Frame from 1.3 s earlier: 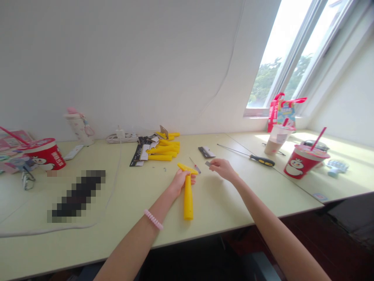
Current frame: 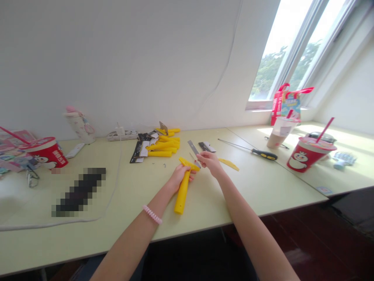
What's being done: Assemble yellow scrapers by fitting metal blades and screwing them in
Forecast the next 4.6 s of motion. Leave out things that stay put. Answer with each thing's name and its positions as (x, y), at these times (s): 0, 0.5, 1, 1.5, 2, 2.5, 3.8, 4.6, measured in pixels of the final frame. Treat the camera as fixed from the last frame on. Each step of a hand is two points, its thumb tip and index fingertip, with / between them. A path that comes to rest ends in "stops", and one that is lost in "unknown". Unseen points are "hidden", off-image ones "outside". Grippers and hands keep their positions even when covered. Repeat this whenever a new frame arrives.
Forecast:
metal scraper blade: (193, 148) (188, 160) (187, 159) (185, 160) (185, 160) (186, 159) (184, 159) (176, 156)
flat yellow clamp plate: (229, 164) (229, 164) (229, 164) (229, 164) (229, 164) (229, 164) (225, 164) (184, 158)
left hand: (189, 163)/(192, 161) (191, 162)/(194, 164) (190, 161)/(191, 163) (180, 158)/(181, 161) (179, 156)/(179, 160) (187, 159)/(186, 164) (183, 159)/(183, 163) (183, 159)/(183, 162)
right hand: (196, 155)/(199, 159) (193, 164)/(197, 166) (192, 164)/(193, 166) (192, 164)/(191, 167) (192, 163)/(193, 166) (194, 164)/(196, 166) (227, 164)/(224, 161) (188, 160)/(188, 160)

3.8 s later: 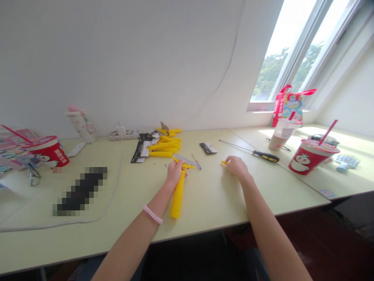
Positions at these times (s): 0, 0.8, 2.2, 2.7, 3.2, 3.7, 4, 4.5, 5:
metal scraper blade: (185, 160) (177, 157) hidden hidden hidden hidden hidden hidden hidden
flat yellow clamp plate: (226, 165) (186, 158) (184, 163) (183, 165) (181, 166) (185, 164) (184, 160) stops
left hand: (184, 160)/(184, 163) (184, 159)/(185, 163) (177, 161)/(179, 163) (177, 161)/(178, 164) (171, 159)/(178, 162) (182, 157)/(185, 162) (189, 159)/(189, 165) stops
right hand: (229, 165)/(225, 162) (189, 161)/(189, 161) (189, 168)/(187, 170) (187, 167)/(182, 164) (186, 168)/(184, 164) (188, 165)/(190, 162) (189, 163)/(189, 158) stops

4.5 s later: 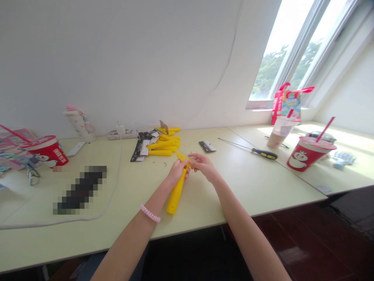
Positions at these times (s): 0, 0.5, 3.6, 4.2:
metal scraper blade: hidden hidden (195, 163) (199, 170)
flat yellow clamp plate: (184, 158) (185, 159) (193, 169) (194, 171)
left hand: (188, 160)/(190, 163) (189, 161)/(190, 162) (196, 168)/(197, 174) (196, 167)/(198, 171)
right hand: (189, 162)/(187, 157) (189, 162)/(187, 157) (188, 155)/(187, 156) (190, 165)/(189, 164)

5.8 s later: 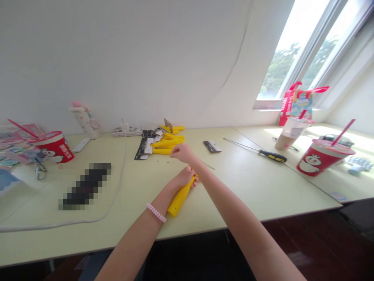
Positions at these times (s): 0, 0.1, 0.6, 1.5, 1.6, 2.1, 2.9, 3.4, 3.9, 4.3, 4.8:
yellow scraper handle: (183, 194) (183, 193) (181, 188) (182, 190) (182, 188) (186, 181) (194, 167) (181, 176) (177, 170) (176, 170) (178, 174)
metal scraper blade: hidden hidden (196, 160) (196, 160) (196, 160) hidden hidden (193, 149) (187, 143) (187, 143) (190, 150)
flat yellow clamp plate: hidden (196, 172) (190, 164) (193, 164) (193, 164) (199, 164) (199, 162) (193, 153) (185, 147) (185, 146) (189, 154)
left hand: (198, 169)/(200, 173) (197, 169)/(198, 172) (193, 166)/(193, 167) (195, 165)/(196, 170) (195, 165)/(193, 167) (197, 177)/(203, 165) (191, 175)/(203, 166) (190, 167)/(195, 157) (186, 156)/(182, 145) (185, 157)/(183, 146) (187, 162)/(185, 152)
right hand: (173, 157)/(172, 159) (178, 156)/(178, 157) (196, 168)/(197, 169) (197, 165)/(197, 169) (198, 165)/(197, 169) (203, 165)/(202, 168) (203, 163)/(203, 165) (201, 153)/(197, 159) (168, 163)/(165, 161) (179, 164)/(176, 165) (199, 157)/(198, 159)

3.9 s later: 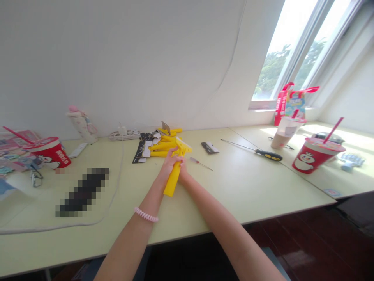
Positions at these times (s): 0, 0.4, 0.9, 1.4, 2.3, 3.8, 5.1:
metal scraper blade: (185, 144) (185, 144) (188, 152) (188, 151) hidden hidden hidden
flat yellow clamp plate: (182, 148) (182, 148) (187, 155) (187, 155) (182, 155) stops
small red and clear screwdriver: (199, 162) (199, 162) hidden hidden (209, 150) (203, 155) (203, 154)
left hand: (183, 158)/(180, 146) (182, 158)/(181, 147) (185, 164)/(183, 154) (187, 165)/(185, 153) (181, 162)/(178, 153) stops
right hand: (166, 164)/(163, 163) (178, 166)/(175, 167) (196, 158)/(196, 160) (194, 159)/(195, 160) (212, 147)/(217, 140) (205, 150)/(206, 150) (205, 151)/(203, 150)

